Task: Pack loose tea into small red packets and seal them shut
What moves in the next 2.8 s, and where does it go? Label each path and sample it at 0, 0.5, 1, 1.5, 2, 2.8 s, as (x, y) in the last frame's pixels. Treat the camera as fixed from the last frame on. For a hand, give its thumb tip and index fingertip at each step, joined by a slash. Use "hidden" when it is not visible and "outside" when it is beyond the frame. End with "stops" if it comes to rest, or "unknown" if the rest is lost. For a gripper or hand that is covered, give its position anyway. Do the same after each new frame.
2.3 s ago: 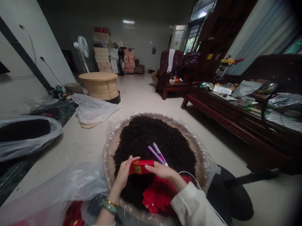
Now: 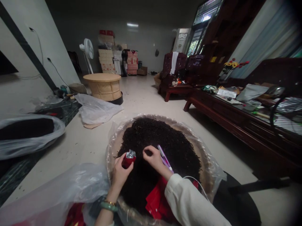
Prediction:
small red foil packet: (128, 159) (140, 157) (140, 158) (139, 158) (141, 159) (144, 163)
handful of dark tea leaves: (148, 153) (151, 144) (145, 149) hidden hidden hidden
left hand: (131, 162)/(127, 153) (140, 160)/(139, 150) (141, 160)/(138, 151) (140, 160)/(136, 150) (143, 163)/(138, 152) (147, 174)/(145, 158)
right hand: (143, 152)/(144, 152) (156, 134)/(152, 136) (154, 137)/(143, 143) (151, 140)/(141, 138) (142, 155)/(140, 158) (146, 154)/(148, 160)

